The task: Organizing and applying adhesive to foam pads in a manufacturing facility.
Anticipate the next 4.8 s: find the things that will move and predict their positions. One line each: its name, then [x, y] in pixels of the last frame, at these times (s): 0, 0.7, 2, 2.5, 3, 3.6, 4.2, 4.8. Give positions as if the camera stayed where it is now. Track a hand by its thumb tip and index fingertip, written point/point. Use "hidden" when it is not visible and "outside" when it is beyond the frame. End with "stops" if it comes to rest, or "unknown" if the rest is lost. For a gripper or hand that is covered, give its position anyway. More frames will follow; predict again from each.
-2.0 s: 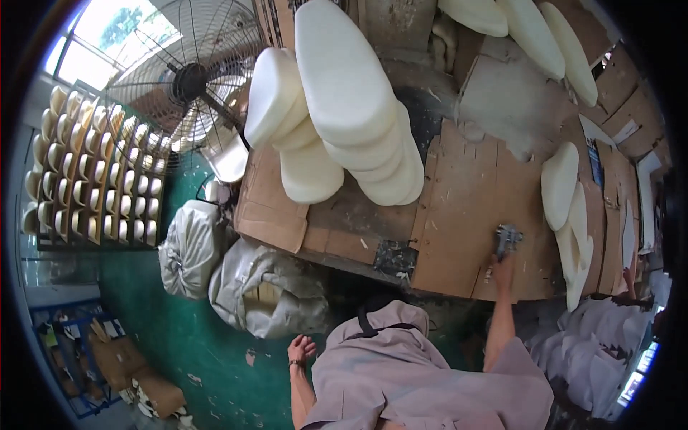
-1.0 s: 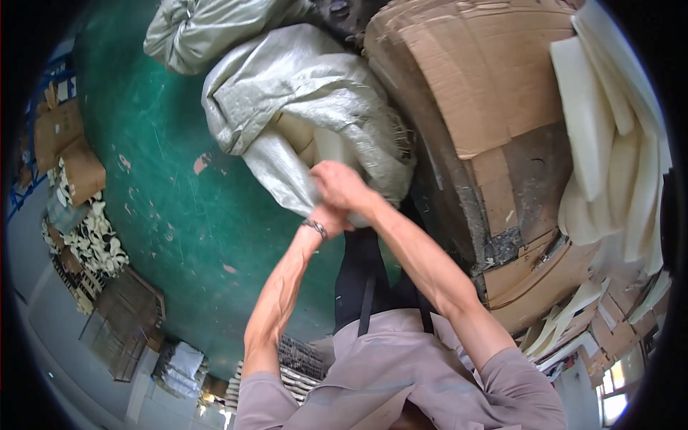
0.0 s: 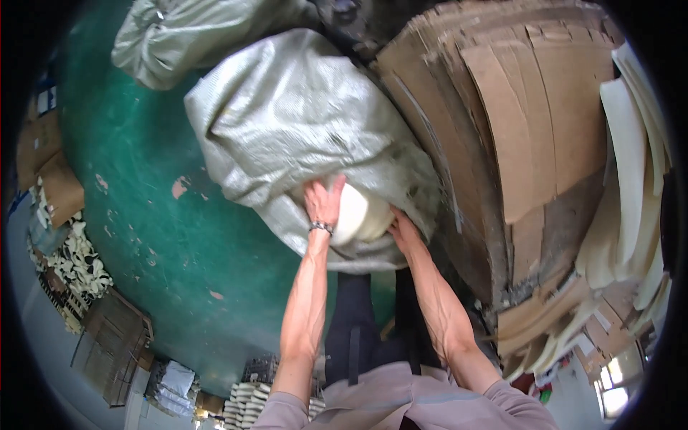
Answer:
cream foam seat pad: [349, 213] [301, 321] outside [527, 401] [569, 333] [566, 319] [561, 323] [566, 344]
cream foam seat pad: hidden [331, 318] outside [558, 402] hidden hidden hidden hidden
cream foam seat pad: hidden [374, 328] outside [529, 405] hidden hidden hidden hidden
left hand: [343, 177]/[317, 173] [312, 364]/[278, 325] outside outside/[498, 428] [541, 385]/[561, 369] [546, 347]/[552, 317] [533, 350]/[545, 317] [534, 370]/[548, 343]
right hand: [392, 205]/[388, 201] [379, 341]/[373, 321] outside/[470, 428] [488, 410]/[495, 396] [537, 349]/[540, 332] [543, 347]/[546, 333] [541, 329]/[540, 315] [538, 364]/[541, 349]

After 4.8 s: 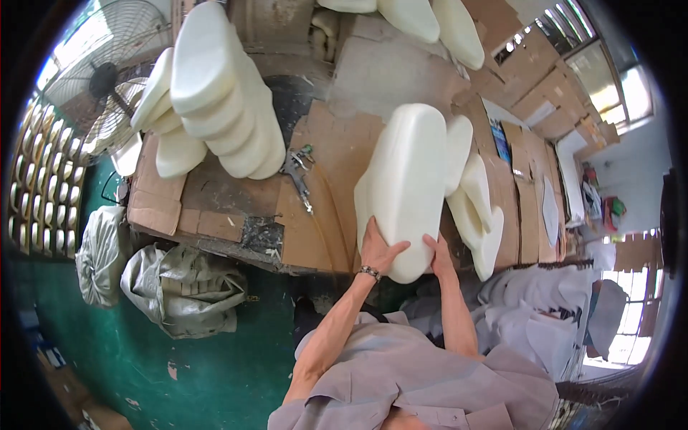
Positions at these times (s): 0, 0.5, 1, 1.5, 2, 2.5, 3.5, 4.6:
metal spray gun: [297, 172] [297, 172] [288, 173] [337, 259] [500, 332] [488, 361] [487, 385] [483, 390]
cream foam seat pad: [412, 188] [405, 197] [397, 194] stops
left hand: [408, 246]/[376, 218] [336, 234]/[313, 223] [297, 194]/[309, 198] [395, 306]/[393, 295] [401, 294]/[395, 279] [370, 264]/[352, 247] [306, 330]/[300, 329] [356, 268]/[360, 262]
right hand: [426, 236]/[424, 224] [415, 251]/[417, 239] [400, 307]/[404, 300] [398, 306]/[418, 272] [495, 346]/[516, 318] [484, 369]/[500, 344] [481, 392]/[491, 372] [476, 397]/[484, 379]

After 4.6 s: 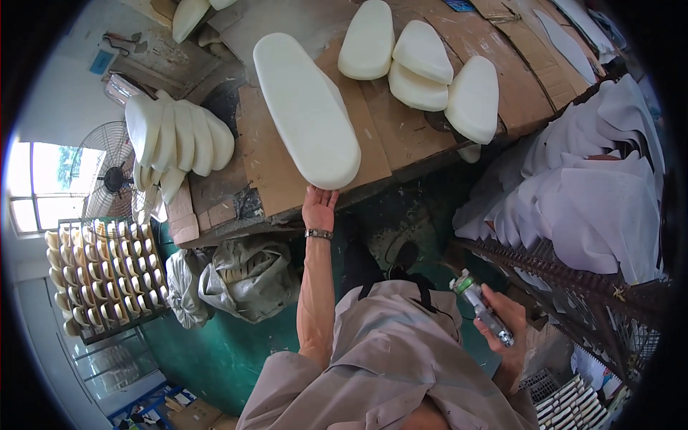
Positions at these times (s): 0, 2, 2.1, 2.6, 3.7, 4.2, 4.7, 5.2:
metal spray gun: [479, 306] [324, 147] [327, 147] [388, 222] [459, 303] [469, 304] [445, 216] [386, 149]
cream foam seat pad: [306, 110] [306, 110] [306, 110] [306, 110] [306, 110] [306, 110] [307, 96] outside
left hand: [307, 186]/[317, 179] [203, 63]/[211, 61] [215, 77]/[223, 75] [313, 266]/[315, 266] [327, 249]/[329, 248] [316, 179]/[312, 176] [297, 149]/[297, 136] outside
right hand: [477, 319]/[486, 285] [320, 166]/[326, 127] [322, 164]/[330, 127] [384, 238]/[397, 194] [457, 320]/[461, 284] [467, 314]/[477, 279] [437, 229]/[448, 188] [386, 170]/[389, 126]

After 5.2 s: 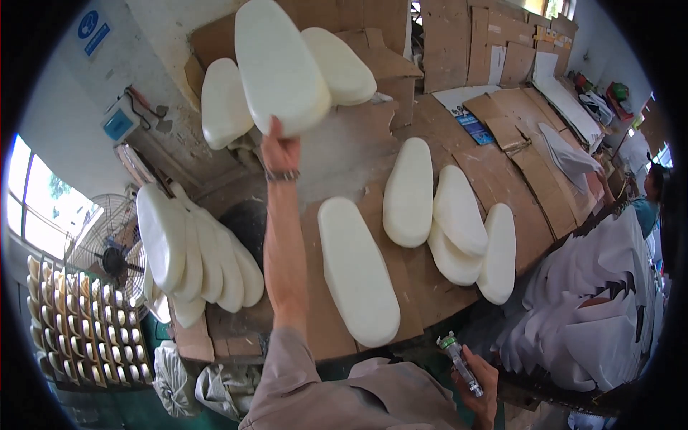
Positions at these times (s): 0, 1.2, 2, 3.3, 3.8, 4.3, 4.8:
metal spray gun: [460, 363] [478, 407] outside [500, 419] [479, 396] [452, 375] [448, 363]
cream foam seat pad: [359, 270] [359, 270] [359, 270] [359, 270] [361, 260] [358, 255] [408, 178]
left hand: [271, 120]/[271, 108] [339, 391]/[340, 391] [354, 394]/[352, 391] [360, 336]/[355, 330] [354, 315]/[353, 313] [349, 287]/[355, 281] [397, 230]/[397, 220]
right hand: [457, 376]/[465, 348] [476, 412]/[486, 389] outside/[493, 425] [495, 427]/[506, 404] [475, 404]/[483, 382] [450, 385]/[458, 360] [443, 375]/[454, 347]

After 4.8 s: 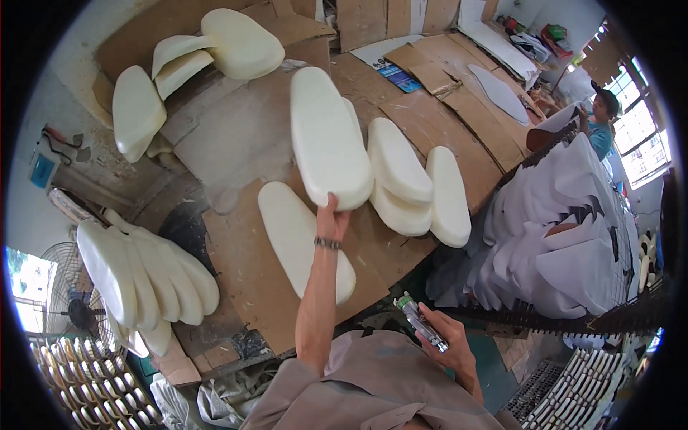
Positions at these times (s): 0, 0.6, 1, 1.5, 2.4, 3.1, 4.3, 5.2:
metal spray gun: [420, 321] [431, 322] [431, 342] [447, 362] [467, 379] [485, 384] [497, 383] [471, 362]
cream foam seat pad: [301, 241] [305, 242] [298, 264] [298, 263] [300, 267] stops
left hand: [329, 194]/[328, 183] [314, 264]/[284, 258] [321, 300]/[300, 291] [320, 299]/[298, 291] [333, 325]/[314, 322] [345, 367]/[337, 367] [319, 325]/[323, 317] [314, 346]/[308, 321]
right hand: [420, 334]/[422, 304] [431, 332]/[429, 305] [433, 349]/[427, 326] [449, 370]/[444, 347] [467, 384]/[468, 362] [485, 391]/[486, 372] [498, 387]/[497, 370] [470, 369]/[470, 349]

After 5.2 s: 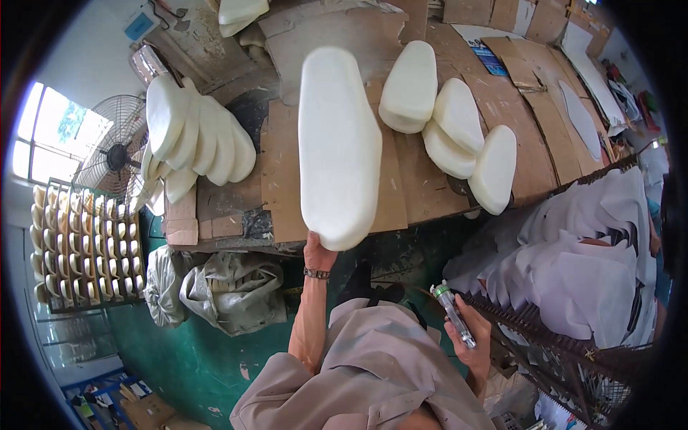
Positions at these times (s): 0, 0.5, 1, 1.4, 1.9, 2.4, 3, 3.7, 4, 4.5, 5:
metal spray gun: [454, 314] [459, 299] [461, 308] [459, 313] [462, 325] [450, 310] [381, 227] [368, 153] [361, 166] stops
cream foam seat pad: [338, 148] [439, 103] [471, 107] [518, 138] [502, 148] [500, 144] [500, 144] [500, 144] [500, 144] [500, 144] hidden
left hand: [311, 230]/[319, 211] [400, 162]/[403, 147] [456, 122]/[454, 118] [501, 159]/[499, 152] [484, 159]/[485, 162] [337, 272]/[335, 272] [301, 314]/[302, 312] [209, 293]/[215, 266] [210, 302]/[212, 275] [197, 320]/[200, 289] [186, 356]/[185, 319]
right hand: [449, 322]/[458, 296] [443, 318]/[460, 284] [443, 322]/[464, 298] [441, 330]/[463, 303] [443, 337]/[464, 314] [439, 315]/[449, 291] [393, 240]/[400, 208] [367, 178]/[372, 155] [279, 238]/[281, 236] [203, 326]/[206, 328] [190, 351]/[193, 353]

